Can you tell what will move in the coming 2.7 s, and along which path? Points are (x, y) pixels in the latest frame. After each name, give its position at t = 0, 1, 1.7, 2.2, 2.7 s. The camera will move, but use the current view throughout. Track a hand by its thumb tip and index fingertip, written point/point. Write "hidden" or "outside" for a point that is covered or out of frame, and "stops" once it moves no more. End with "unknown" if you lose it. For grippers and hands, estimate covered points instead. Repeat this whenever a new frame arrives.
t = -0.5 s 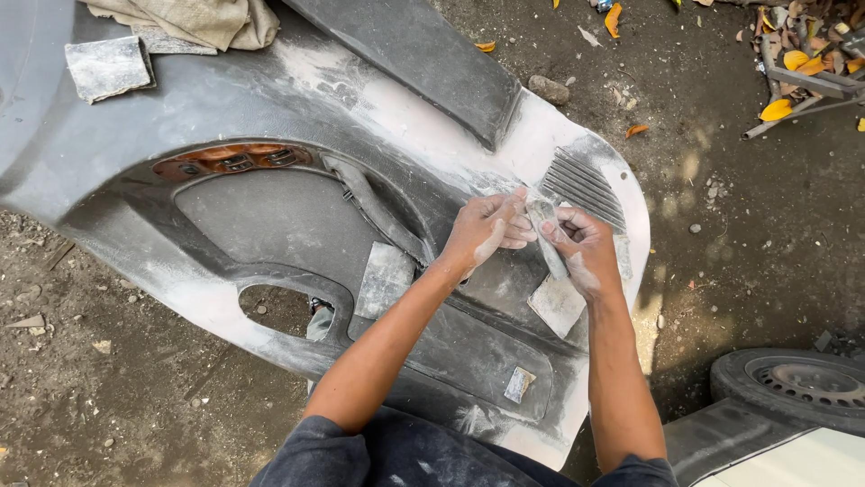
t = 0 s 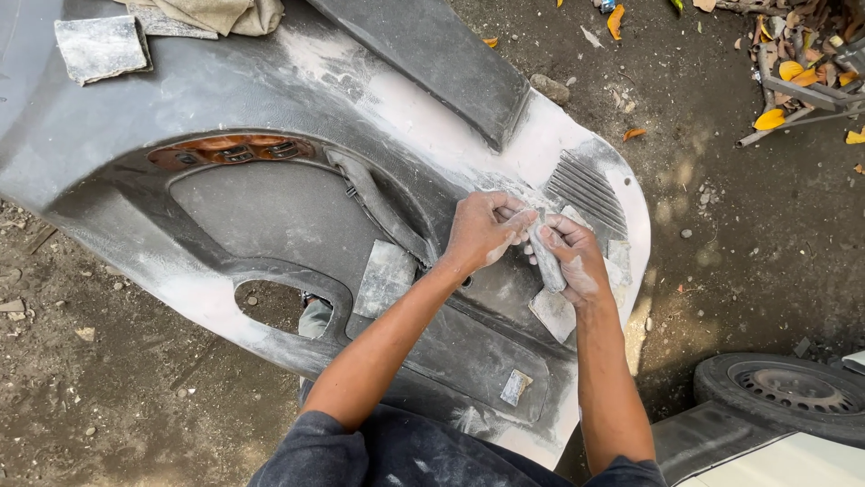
small folded gray sandpaper: (545, 252) (489, 142) (484, 162) (489, 166) (556, 215)
left hand: (534, 216)/(526, 216) (329, 80)/(321, 88) (328, 87)/(322, 93) stops
right hand: (543, 227)/(532, 228) (491, 162)/(495, 143) (484, 181)/(489, 148) (496, 178)/(490, 149) (554, 230)/(550, 208)

